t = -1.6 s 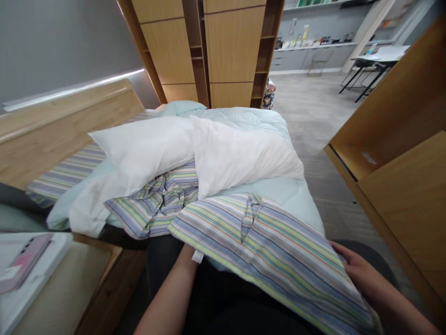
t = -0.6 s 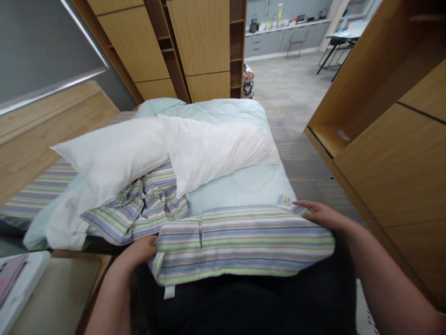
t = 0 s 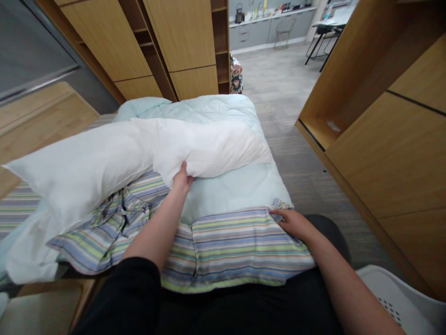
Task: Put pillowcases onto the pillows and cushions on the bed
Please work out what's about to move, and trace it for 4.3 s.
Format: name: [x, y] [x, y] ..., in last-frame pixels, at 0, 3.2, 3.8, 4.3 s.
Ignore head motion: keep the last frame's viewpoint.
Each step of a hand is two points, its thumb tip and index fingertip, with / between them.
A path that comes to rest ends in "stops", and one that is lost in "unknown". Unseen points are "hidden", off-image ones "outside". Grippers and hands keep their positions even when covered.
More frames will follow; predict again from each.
striped pillowcase: [236, 248] [228, 260] stops
white pillow: [208, 147] [224, 195] [243, 219] [205, 212]
left hand: [185, 161]/[185, 162] [160, 196]/[164, 191] [134, 213]/[126, 210] [130, 217]/[125, 209]
right hand: [282, 223]/[269, 212] [297, 170]/[300, 165] unknown

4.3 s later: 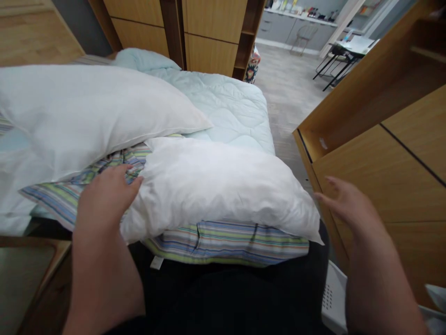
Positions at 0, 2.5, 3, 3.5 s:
striped pillowcase: [230, 242] [230, 242] [230, 242] [236, 231]
white pillow: [223, 189] [235, 197] [234, 116] [234, 116]
left hand: [145, 178]/[138, 169] [137, 176]/[131, 172] [168, 127]/[159, 119] [191, 206]/[187, 202]
right hand: [316, 191]/[322, 179] [331, 180]/[334, 167] unknown

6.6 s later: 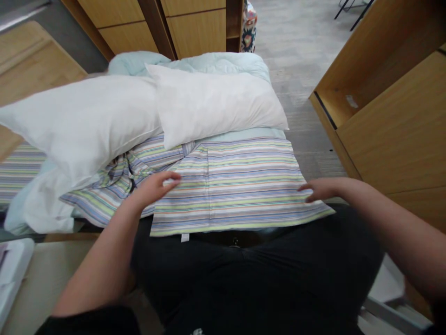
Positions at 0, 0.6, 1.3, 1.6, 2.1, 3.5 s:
striped pillowcase: [236, 186] [226, 183] [224, 181] [227, 182] [223, 186] [219, 188]
left hand: [178, 185]/[180, 182] [168, 174]/[167, 163] [198, 177]/[198, 172] [219, 190]/[215, 192] [213, 190]/[213, 192] [195, 183]/[199, 180]
right hand: [301, 197]/[297, 190] [260, 178]/[262, 168] [226, 207]/[223, 192] [232, 211]/[228, 198] [283, 221]/[287, 220] [198, 148]/[202, 149]

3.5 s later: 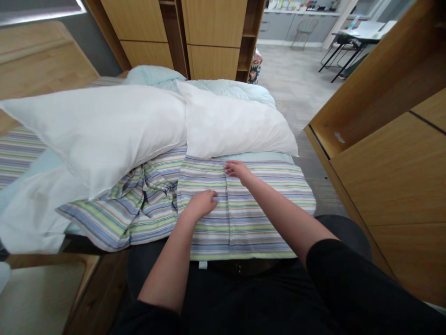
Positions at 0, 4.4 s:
striped pillowcase: [244, 208] [269, 195]
white pillow: [236, 126] [136, 236]
left hand: [216, 201]/[218, 197] [232, 186]/[220, 165]
right hand: [222, 164]/[223, 165] [252, 204]/[249, 204]

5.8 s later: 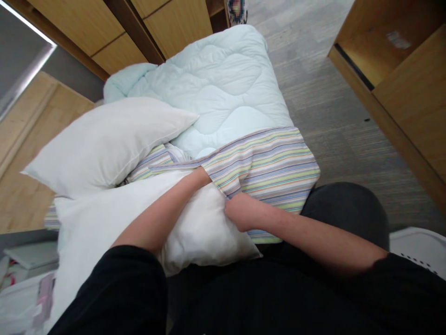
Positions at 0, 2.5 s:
striped pillowcase: [254, 177] [263, 172]
right hand: [235, 220]/[235, 217] [236, 227]/[237, 227]

